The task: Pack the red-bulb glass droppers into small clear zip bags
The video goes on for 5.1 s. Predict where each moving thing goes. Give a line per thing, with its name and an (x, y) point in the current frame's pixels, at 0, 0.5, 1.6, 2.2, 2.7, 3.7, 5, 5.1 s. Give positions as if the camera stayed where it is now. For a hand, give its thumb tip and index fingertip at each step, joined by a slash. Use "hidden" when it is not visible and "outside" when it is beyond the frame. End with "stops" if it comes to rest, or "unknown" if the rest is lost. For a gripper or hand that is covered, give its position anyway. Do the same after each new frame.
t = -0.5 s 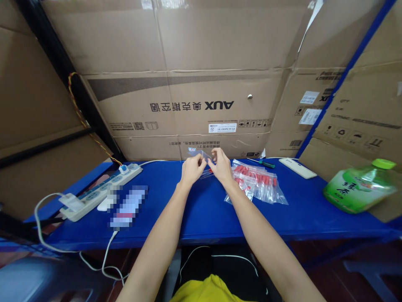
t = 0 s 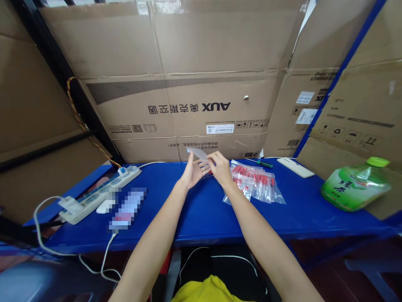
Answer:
small clear zip bag: (200, 155) (181, 164) (172, 163) (188, 158) (184, 160) (179, 162) stops
red-bulb glass dropper: hidden (206, 171) (198, 166) (193, 164) (188, 162) (183, 163) hidden hidden
red-bulb glass dropper: hidden hidden hidden hidden hidden (201, 167) (185, 163) hidden
left hand: (192, 150)/(207, 158) (183, 155)/(186, 159) (170, 156)/(175, 156) (197, 162)/(196, 152) (194, 161)/(190, 155) (187, 158)/(186, 157) (186, 159)/(185, 158) (184, 159)/(183, 158)
right hand: (211, 161)/(205, 161) (215, 171)/(210, 169) (204, 169)/(203, 169) (201, 167)/(198, 165) (207, 166)/(201, 164) (205, 166)/(204, 165) (217, 171)/(217, 172) (217, 170)/(216, 171)

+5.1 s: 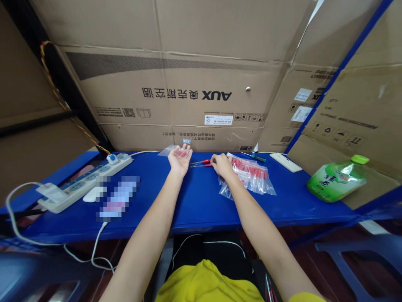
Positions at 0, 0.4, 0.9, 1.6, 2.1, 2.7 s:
small clear zip bag: (172, 152) (169, 152) (171, 152) (177, 154) (184, 152) (179, 153)
red-bulb glass dropper: (202, 166) (201, 170) (199, 158) (198, 157) (192, 156) (184, 154)
left hand: (179, 149)/(179, 147) (171, 148)/(172, 148) (173, 147)/(175, 147) (179, 150)/(181, 149) (193, 153)/(193, 147) (186, 151)/(185, 148)
right hand: (213, 162)/(211, 163) (208, 170)/(209, 172) (202, 160)/(201, 160) (200, 158)/(199, 157) (197, 159)/(195, 157) (210, 158)/(207, 152)

